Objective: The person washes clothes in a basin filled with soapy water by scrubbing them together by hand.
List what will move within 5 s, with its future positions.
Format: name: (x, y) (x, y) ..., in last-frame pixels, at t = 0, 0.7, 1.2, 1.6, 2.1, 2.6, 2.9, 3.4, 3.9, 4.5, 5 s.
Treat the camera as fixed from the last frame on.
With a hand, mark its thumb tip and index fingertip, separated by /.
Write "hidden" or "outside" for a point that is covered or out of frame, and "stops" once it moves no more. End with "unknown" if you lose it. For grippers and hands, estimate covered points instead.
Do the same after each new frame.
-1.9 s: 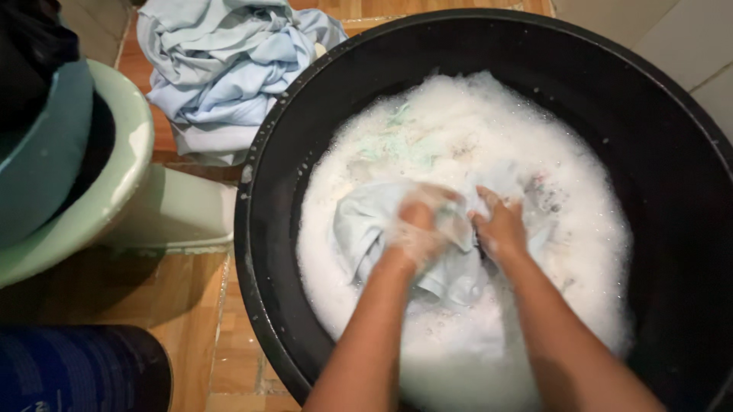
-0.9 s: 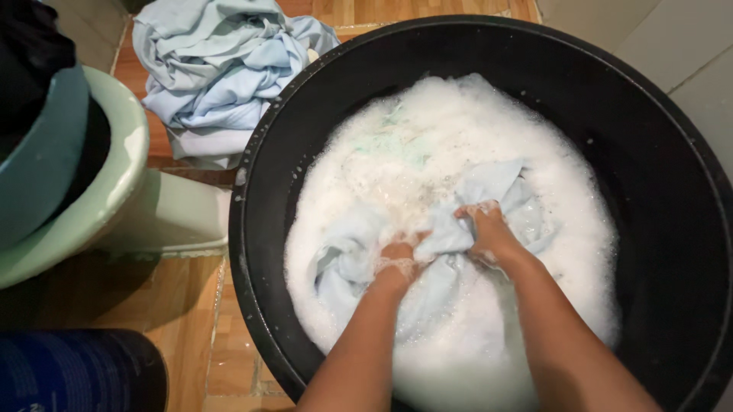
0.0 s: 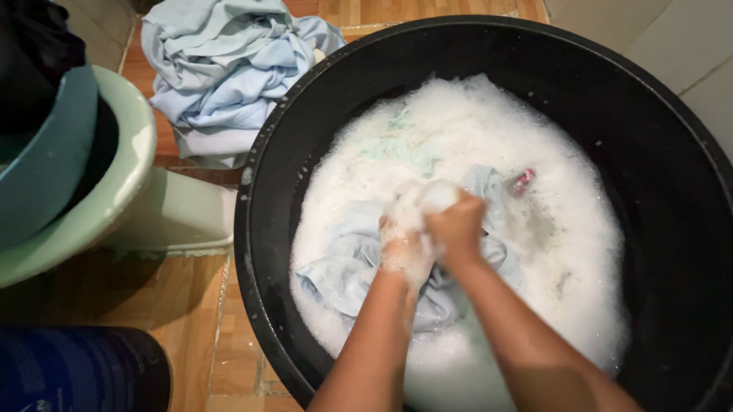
light blue shirt with black collar band: (412, 257) (433, 234) (430, 232) (431, 256) (432, 239) (429, 246) (436, 256) (439, 278) (425, 252) (430, 253) (442, 249)
left hand: (431, 228)/(415, 195) (409, 222)/(395, 203) (405, 246)/(396, 238) (416, 185)/(410, 170) (398, 207)/(406, 194) (415, 189)/(419, 179) (396, 219)/(396, 186) (422, 240)/(405, 223) (324, 173)/(357, 167) (417, 190)/(418, 192) (422, 239)/(419, 207)
right hand: (391, 208)/(404, 183) (439, 217)/(457, 192) (433, 237)/(442, 226) (444, 220)/(448, 180) (388, 211)/(395, 193) (416, 196)/(425, 193) (468, 204)/(483, 186) (458, 251)/(468, 227) (440, 221)/(449, 184) (385, 213)/(395, 208) (451, 228)/(465, 204)

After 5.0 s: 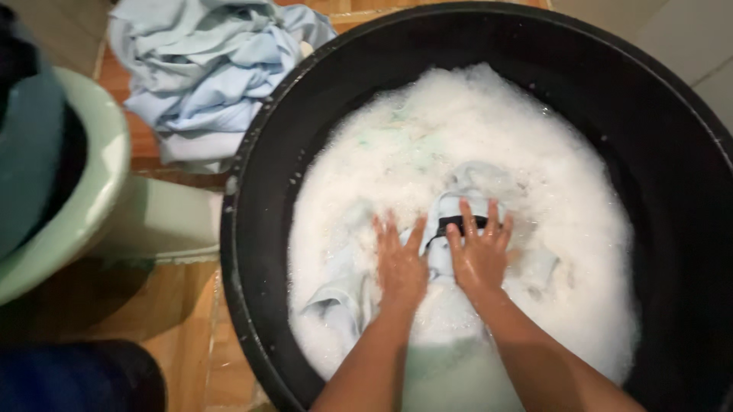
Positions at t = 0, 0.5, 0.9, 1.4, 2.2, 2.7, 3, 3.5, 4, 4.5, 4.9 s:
light blue shirt with black collar band: (441, 257) (431, 274) (435, 273) (417, 277) (430, 266) (419, 266) (437, 272) (446, 287) (415, 278) (433, 282) (450, 279)
white soap bar: hidden hidden hidden hidden hidden (384, 172) (470, 230) (490, 236) (488, 222) (485, 204) hidden
left hand: (419, 248)/(415, 215) (411, 264)/(399, 245) (412, 175)/(395, 169) (383, 211)/(406, 205) (377, 241)/(345, 237) (367, 217)/(350, 216) (407, 222)/(389, 211) (415, 232)/(419, 225) (458, 207)/(481, 209) (447, 191)/(452, 202) (428, 170)/(447, 186)
right hand: (450, 234)/(463, 208) (426, 248)/(437, 216) (435, 237)/(444, 188) (374, 237)/(381, 218) (330, 221)/(324, 188) (375, 179)/(377, 159) (459, 230)/(466, 211) (482, 248)/(494, 230) (456, 207)/(445, 200) (474, 205)/(474, 199) (499, 228)/(509, 211)

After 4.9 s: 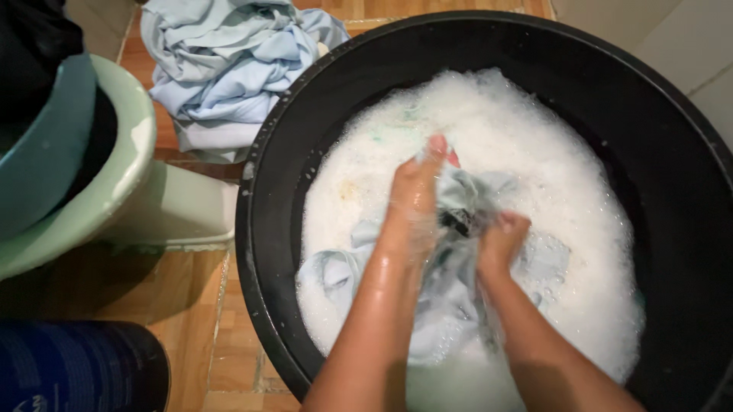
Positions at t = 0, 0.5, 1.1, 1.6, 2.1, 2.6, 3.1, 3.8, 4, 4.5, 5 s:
light blue shirt with black collar band: (444, 263) (412, 262) (431, 246) (423, 268) (412, 261) (406, 266) (427, 255) (417, 257) (412, 263) (426, 265) (435, 284)
white soap bar: hidden hidden hidden (433, 183) (359, 166) (359, 166) (359, 166) hidden hidden hidden hidden
left hand: (428, 155)/(445, 173) (460, 223)/(467, 213) (398, 204)/(407, 199) (404, 205)/(402, 221) (337, 184)/(337, 170) (424, 207)/(433, 211) (349, 172)/(349, 178) (349, 166)/(347, 146) (400, 195)/(405, 192) (412, 227)/(385, 207) (398, 249)/(402, 219)
right hand: (494, 219)/(504, 204) (463, 210)/(434, 211) (395, 207)/(393, 201) (440, 170)/(444, 169) (431, 199)/(435, 197) (418, 202)/(417, 217) (500, 167)/(513, 191) (433, 218)/(437, 196) (375, 222)/(378, 204) (438, 217)/(454, 190) (420, 270)/(419, 220)

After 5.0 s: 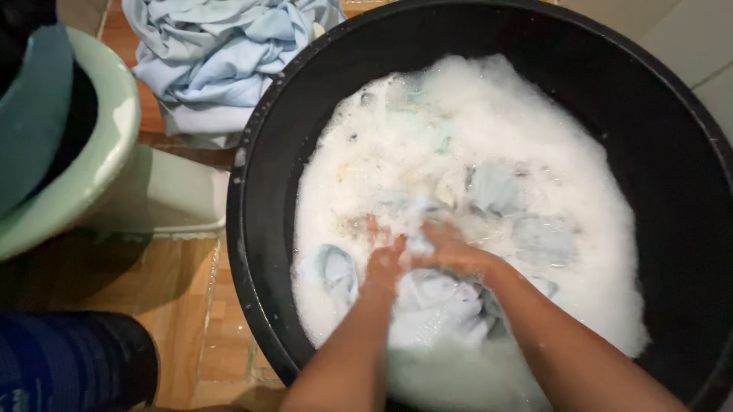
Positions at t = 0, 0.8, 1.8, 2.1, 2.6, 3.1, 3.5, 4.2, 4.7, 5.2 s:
light blue shirt with black collar band: (433, 280) (504, 158) (446, 207) (441, 215) (432, 231) (436, 222) (415, 230) (388, 213) (396, 227) (395, 230)
left hand: (395, 244)/(400, 214) (404, 226)/(391, 190) (419, 217)/(397, 213) (386, 158)/(402, 186) (414, 206)/(399, 205) (340, 184)/(318, 160) (438, 233)/(435, 183) (374, 185)/(395, 173) (409, 172)/(412, 192) (401, 219)/(399, 194)
right hand: (418, 266)/(417, 215) (604, 84)/(609, 47) (431, 241)/(444, 207) (400, 217)/(404, 195) (452, 247)/(441, 203) (565, 120)/(556, 134) (455, 197)/(449, 178) (373, 194)/(382, 184) (424, 188)/(436, 175) (420, 232)/(424, 193)

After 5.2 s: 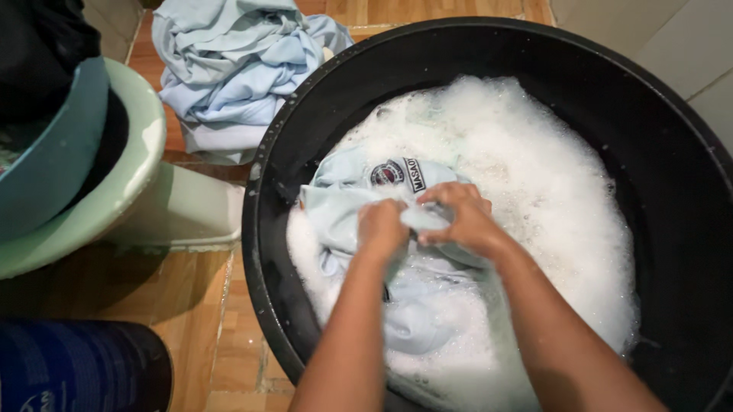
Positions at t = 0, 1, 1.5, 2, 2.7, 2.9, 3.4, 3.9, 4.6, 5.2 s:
light blue shirt with black collar band: (403, 235) (400, 229) (405, 234) (443, 201) (431, 226) (429, 239) (410, 232) (422, 265) (400, 230) (410, 254)
left hand: (409, 224)/(407, 200) (400, 186)/(401, 188) (425, 214)/(411, 178) (392, 196)/(383, 193) (427, 255)/(408, 224) (423, 237)/(405, 214) (342, 152)/(354, 151) (401, 182)/(419, 200) (358, 147)/(357, 141) (389, 189)/(404, 192)
right hand: (428, 237)/(432, 199) (409, 184)/(419, 190) (458, 182)/(451, 179) (566, 113)/(571, 93) (437, 241)/(443, 214) (441, 248)/(444, 220) (437, 198)/(432, 180) (425, 185)/(428, 198) (413, 238)/(416, 202) (409, 182)/(420, 176)

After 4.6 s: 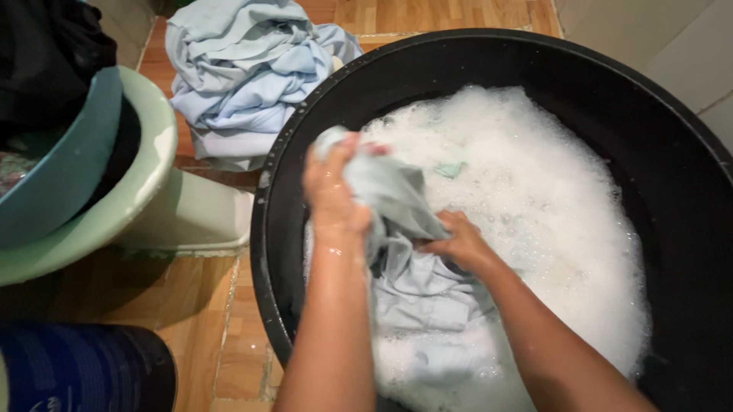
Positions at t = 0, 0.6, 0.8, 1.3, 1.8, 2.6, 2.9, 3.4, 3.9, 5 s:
light blue shirt with black collar band: (407, 240) (416, 264) (410, 257) (435, 252) (435, 252) (484, 242) (478, 242) (482, 234) (471, 240) (527, 184)
white soap bar: hidden hidden hidden hidden (387, 273) hidden hidden hidden hidden (722, 169)
left hand: (367, 157)/(366, 150) (396, 199)/(410, 201) (340, 210)/(342, 206) (391, 241)/(369, 225) (362, 206)/(360, 202) (432, 268)/(436, 234) (417, 261)/(411, 228) (430, 250)/(432, 236) (402, 247)/(406, 230) (399, 190)/(396, 172)
right hand: (418, 248)/(422, 212) (417, 193)/(427, 187) (399, 184)/(401, 164) (385, 199)/(386, 180) (383, 297)/(373, 262) (458, 301)/(448, 231) (464, 268)/(455, 240) (471, 259)/(474, 232) (533, 212)/(520, 207) (633, 124)/(622, 127)

